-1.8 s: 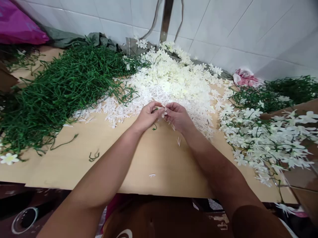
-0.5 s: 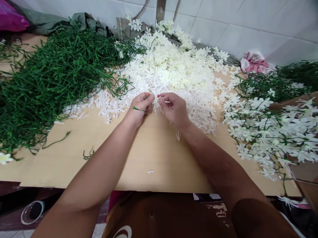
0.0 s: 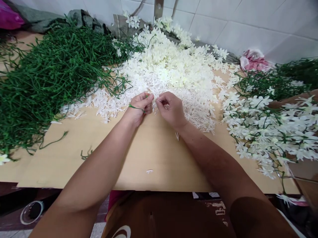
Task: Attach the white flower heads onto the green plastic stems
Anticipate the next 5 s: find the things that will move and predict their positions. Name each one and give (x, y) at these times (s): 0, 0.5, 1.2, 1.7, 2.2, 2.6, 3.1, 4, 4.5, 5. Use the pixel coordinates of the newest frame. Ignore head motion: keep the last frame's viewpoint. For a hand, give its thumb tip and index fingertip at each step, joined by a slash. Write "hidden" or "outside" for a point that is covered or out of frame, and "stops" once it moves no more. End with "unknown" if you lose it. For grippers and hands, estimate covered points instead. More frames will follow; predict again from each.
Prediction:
green plastic stem: (139, 108) (139, 111) (145, 115) (146, 110) (145, 119) (144, 120) (145, 122) (143, 125) (143, 123) (144, 121)
white flower head: (155, 103) (157, 103) (158, 103) (162, 103) (159, 102) (159, 103) (159, 106) (158, 109) (159, 107) (159, 104)
left hand: (160, 93)/(149, 100) (160, 93)/(156, 99) (159, 101)/(154, 103) (153, 105)/(156, 106) (158, 101)/(156, 110) (158, 102)/(155, 112) (159, 105)/(154, 115) (158, 111)/(153, 117) (160, 105)/(156, 113) (157, 100)/(155, 110)
right hand: (157, 101)/(160, 105) (157, 99)/(165, 100) (153, 103)/(159, 101) (158, 99)/(164, 101) (155, 103)/(161, 102) (155, 105)/(162, 104) (155, 110)/(162, 107) (153, 115)/(161, 111) (157, 110)/(160, 107) (158, 103)/(165, 104)

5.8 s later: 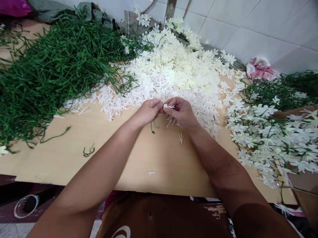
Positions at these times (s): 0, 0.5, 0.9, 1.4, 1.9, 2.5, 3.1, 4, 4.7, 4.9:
left hand: (164, 103)/(161, 111) (163, 107)/(160, 113) (164, 106)/(160, 113) (161, 110)/(160, 114) (165, 106)/(159, 112) (163, 104)/(160, 112) (164, 103)/(160, 111) (161, 98)/(156, 105) (162, 102)/(159, 108) (162, 101)/(160, 108)
right hand: (163, 110)/(170, 108) (161, 115)/(169, 111) (161, 115)/(169, 110) (159, 116)/(168, 111) (165, 115)/(166, 109) (163, 110)/(167, 108) (162, 109)/(168, 109) (165, 107)/(164, 107) (160, 107)/(164, 108) (161, 105)/(166, 108)

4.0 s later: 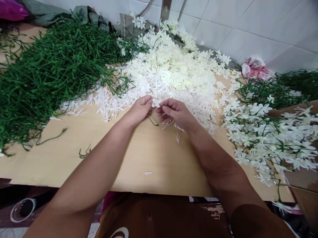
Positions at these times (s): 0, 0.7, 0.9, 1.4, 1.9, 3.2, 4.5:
white flower head: (156, 103) (158, 106) (158, 106) (161, 104) (163, 105) (162, 107) (160, 106)
left hand: (156, 99)/(152, 105) (158, 102)/(155, 108) (158, 101)/(156, 108) (158, 101)/(156, 108) (159, 105)/(159, 104) (157, 110)/(157, 109) (159, 104)/(157, 107)
right hand: (160, 107)/(160, 107) (156, 107)/(160, 108) (156, 105)/(161, 108) (157, 105)/(163, 105) (159, 103)/(164, 108) (157, 104)/(165, 109) (153, 108)/(163, 108)

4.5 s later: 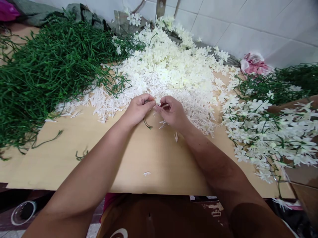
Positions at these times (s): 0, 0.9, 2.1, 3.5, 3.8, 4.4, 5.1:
left hand: (156, 103)/(154, 106) (159, 105)/(155, 107) (158, 96)/(154, 101) (160, 96)/(152, 104) (160, 99)/(153, 104) (159, 97)/(153, 105) (158, 99)/(153, 104)
right hand: (150, 108)/(161, 107) (156, 104)/(160, 105) (156, 106)/(160, 106) (155, 105)/(162, 108) (151, 109)/(161, 108) (155, 105)/(160, 105) (152, 106)/(160, 107)

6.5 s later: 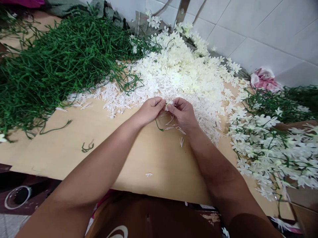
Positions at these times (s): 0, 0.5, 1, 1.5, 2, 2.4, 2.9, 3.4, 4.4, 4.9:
green plastic stem: (157, 120) (155, 123) (158, 125) (169, 97) (163, 96) (156, 94) (141, 101) (158, 110) stops
white flower head: (168, 104) (168, 108) (169, 107) (181, 101) (181, 101) (177, 105) (135, 98) (160, 122) (162, 120) (159, 117)
left hand: (167, 100)/(162, 109) (171, 103)/(160, 113) (167, 106)/(161, 115) (167, 94)/(166, 96) (163, 94)/(163, 87) (152, 77)/(152, 82) (154, 91)/(155, 88) (165, 107)/(164, 106) (166, 103)/(165, 107) (166, 101)/(164, 106)
right hand: (166, 105)/(171, 106) (164, 109)/(169, 108) (161, 111)/(170, 111) (176, 96)/(181, 99) (174, 98)/(181, 99) (171, 102)/(179, 103) (176, 118)/(173, 121) (177, 107)/(176, 108) (169, 105)/(169, 103) (172, 105)/(169, 102)

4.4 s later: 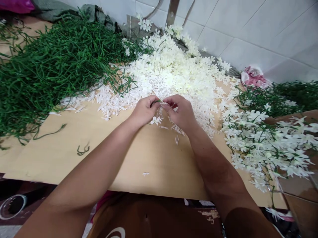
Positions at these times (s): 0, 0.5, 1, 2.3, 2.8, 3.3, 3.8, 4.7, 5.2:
green plastic stem: (155, 109) (152, 108) (155, 110) (155, 112) (155, 113) (156, 117) (157, 120) (156, 115) (157, 114)
white flower head: (157, 120) (153, 118) (155, 120) (149, 123) (149, 124) (150, 126) (155, 129) (152, 125) (150, 125)
white flower head: (162, 104) (162, 103) (163, 105) (166, 104) (165, 106) (165, 110) (165, 112) (165, 107) (164, 107)
left hand: (159, 104)/(159, 107) (160, 102)/(157, 106) (162, 105)/(157, 109) (162, 102)/(160, 112) (162, 103)/(157, 112) (163, 107)/(157, 114) (163, 109)/(157, 117) (163, 104)/(158, 112) (163, 106)/(159, 112)
right hand: (163, 106)/(163, 103) (164, 105)/(162, 102) (158, 105)/(164, 106) (165, 105)/(170, 105) (162, 109)/(166, 108) (161, 113)/(167, 113) (162, 115)/(167, 114) (162, 113)/(165, 108) (160, 110)/(166, 110)

